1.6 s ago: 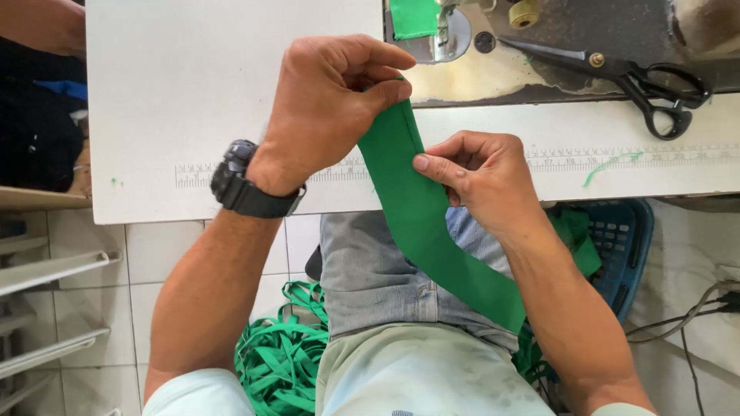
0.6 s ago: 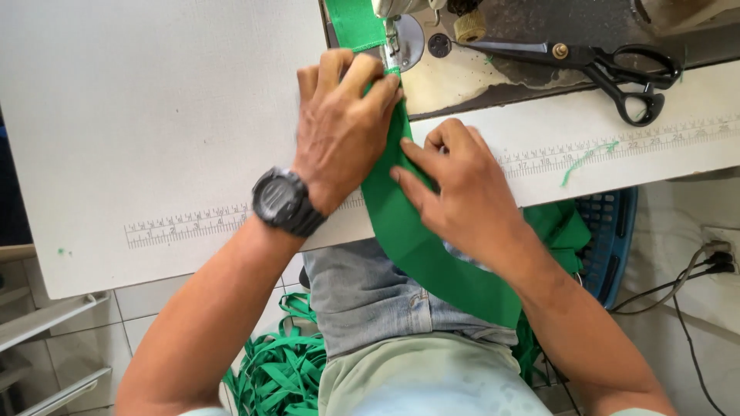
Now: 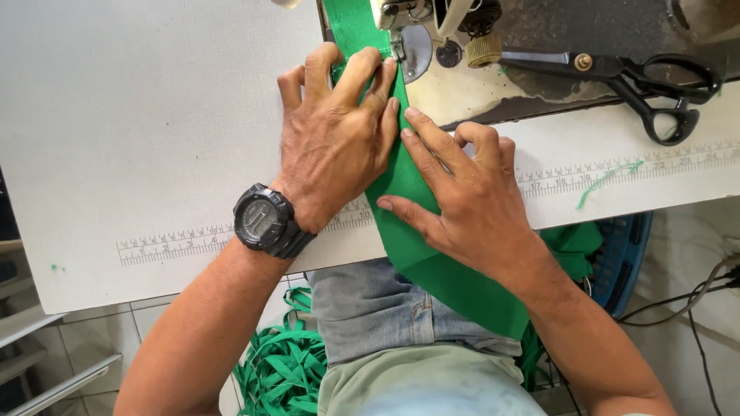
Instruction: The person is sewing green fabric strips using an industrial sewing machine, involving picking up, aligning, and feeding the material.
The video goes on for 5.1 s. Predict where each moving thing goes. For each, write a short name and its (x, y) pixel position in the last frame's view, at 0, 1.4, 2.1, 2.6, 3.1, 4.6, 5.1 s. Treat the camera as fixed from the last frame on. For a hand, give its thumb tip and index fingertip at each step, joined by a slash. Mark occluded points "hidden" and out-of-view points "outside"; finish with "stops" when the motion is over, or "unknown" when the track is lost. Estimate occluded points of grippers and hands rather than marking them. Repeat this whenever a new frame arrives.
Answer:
green fabric strip: (420, 246) (411, 248) (418, 222) (416, 266) (418, 261) (407, 245) (398, 232)
left hand: (393, 97)/(388, 63) (389, 109)/(388, 59) (394, 122)/(372, 66) (407, 198)/(401, 173) (409, 203)/(404, 172) (409, 210)/(418, 155) (399, 188)/(413, 125)
right hand: (378, 206)/(407, 134) (365, 196)/(406, 126) (413, 276)/(445, 198) (453, 327)/(453, 297) (442, 326)/(450, 275) (438, 337)/(444, 293) (431, 310)/(434, 266)

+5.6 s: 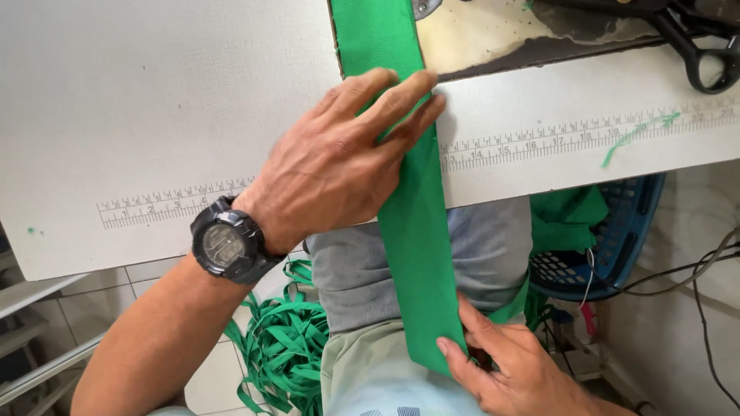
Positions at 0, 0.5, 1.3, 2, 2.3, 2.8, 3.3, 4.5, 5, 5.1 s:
green fabric strip: (416, 225) (412, 219) (417, 197) (410, 224) (408, 228) (408, 214) (405, 185) (404, 210) (403, 203) (403, 201)
left hand: (397, 143)/(439, 101) (392, 149)/(418, 102) (398, 144)/(429, 93) (398, 141)/(446, 106) (392, 148)/(429, 113) (392, 150)/(430, 115) (380, 105)/(428, 69) (392, 132)/(427, 105) (386, 138)/(424, 108) (391, 133)/(425, 104)
right hand: (445, 349)/(451, 285) (440, 332)/(446, 277) (442, 332)/(457, 270) (429, 375)/(423, 302) (435, 361)/(434, 306) (433, 356)/(429, 303) (430, 322)/(427, 282) (430, 358)/(423, 295) (429, 360)/(418, 297) (428, 363)/(424, 298)

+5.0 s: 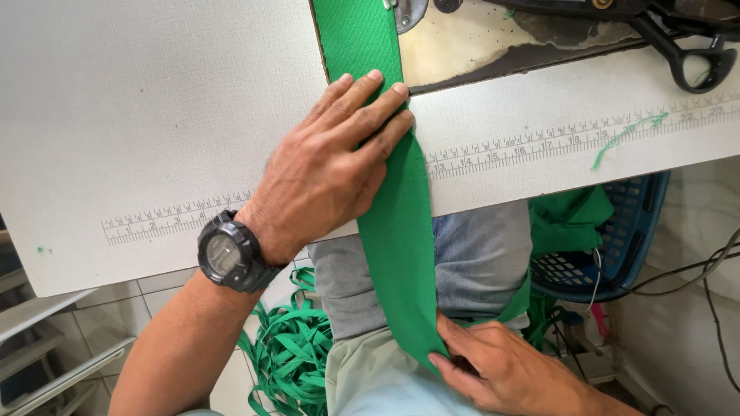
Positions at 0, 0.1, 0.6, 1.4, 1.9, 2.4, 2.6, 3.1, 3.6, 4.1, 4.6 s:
green fabric strip: (398, 210) (398, 208) (397, 203) (404, 199) (401, 213) (402, 209) (404, 206) (402, 186) (397, 196) (397, 201) (404, 192)
left hand: (377, 148)/(413, 117) (383, 143)/(414, 114) (375, 137)/(410, 106) (385, 129)/(416, 86) (381, 148)/(414, 116) (382, 153)/(410, 114) (384, 154)/(410, 115) (376, 122)/(409, 83) (362, 117)/(418, 64) (378, 129)/(405, 102) (391, 135)/(408, 103)
right hand: (431, 365)/(417, 303) (430, 368)/(423, 303) (430, 353)/(415, 308) (424, 336)/(433, 329) (440, 366)/(426, 332) (442, 361)/(430, 333) (443, 361)/(433, 341) (440, 335)/(432, 313) (424, 347)/(454, 352) (434, 358)/(441, 355) (440, 357)/(447, 356)

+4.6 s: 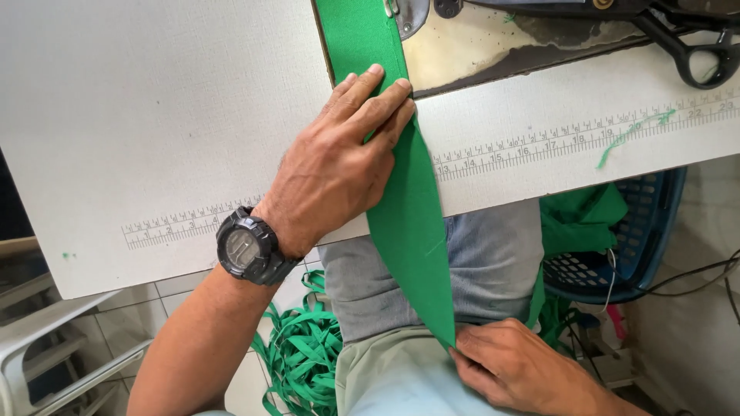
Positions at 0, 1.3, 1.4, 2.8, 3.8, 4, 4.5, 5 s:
green fabric strip: (409, 194) (405, 205) (405, 203) (404, 220) (406, 220) (405, 216) (407, 211) (394, 174)
left hand: (395, 138)/(412, 106) (376, 138)/(419, 112) (378, 138)/(419, 112) (406, 155)/(445, 128) (387, 169)/(425, 148) (389, 170)/(419, 151) (388, 172)/(421, 149) (350, 102)/(412, 85)
right hand: (449, 358)/(455, 356) (446, 369)/(461, 371) (447, 370)/(459, 370) (449, 386)/(464, 387) (451, 382)/(455, 378) (450, 383)/(454, 378) (453, 378)/(473, 383) (443, 332)/(462, 335)

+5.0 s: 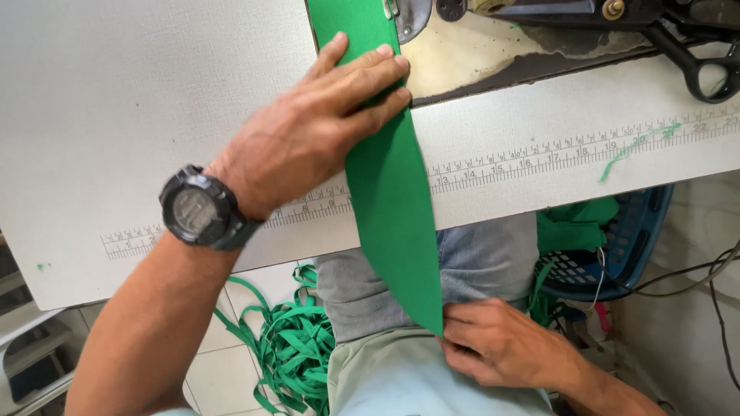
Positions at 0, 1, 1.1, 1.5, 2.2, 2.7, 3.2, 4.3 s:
green fabric strip: (388, 185) (400, 233) (399, 232) (404, 220) (394, 215) (402, 227) (403, 215) (403, 226)
left hand: (343, 109)/(409, 95) (389, 182)/(416, 155) (389, 184)/(416, 158) (388, 181)/(419, 149) (390, 155)/(434, 116) (386, 166)/(422, 142) (391, 174)/(422, 143) (391, 173)/(415, 149)
right hand: (437, 343)/(455, 346) (439, 388)/(456, 389) (438, 389)/(461, 392) (446, 388)/(465, 389) (429, 373)/(444, 372) (443, 383)/(460, 387) (446, 384)/(460, 386) (444, 386)/(452, 381)

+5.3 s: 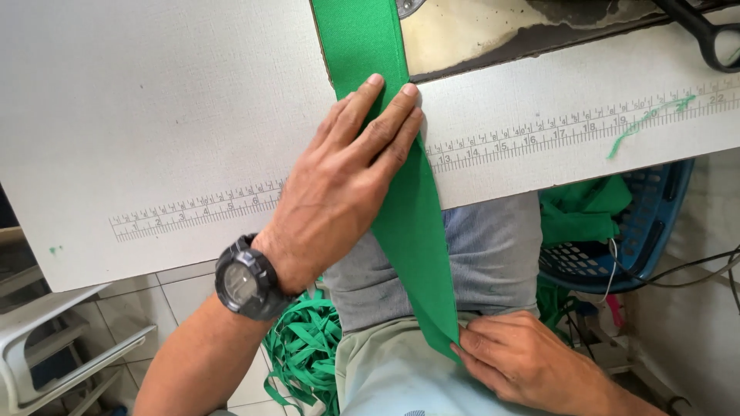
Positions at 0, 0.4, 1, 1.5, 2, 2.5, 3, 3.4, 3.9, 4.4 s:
green fabric strip: (410, 191) (414, 182) (408, 164) (410, 192) (412, 187) (409, 160) (411, 162) (409, 167) (414, 168) (393, 125)
left hand: (390, 151)/(421, 112) (386, 149)/(422, 102) (377, 93)/(419, 48) (391, 121)/(418, 94) (397, 129)/(415, 97) (389, 102)/(416, 60) (368, 97)/(429, 47) (376, 117)/(415, 92) (389, 140)/(420, 99) (369, 52)/(399, 16)
right hand: (453, 349)/(463, 349) (456, 348)/(461, 344) (440, 293)/(465, 297) (451, 327)/(452, 303) (452, 324)/(448, 298) (443, 296)/(447, 284) (438, 283)/(437, 252) (448, 287)/(450, 258) (442, 300)/(444, 268) (429, 242)/(438, 239)

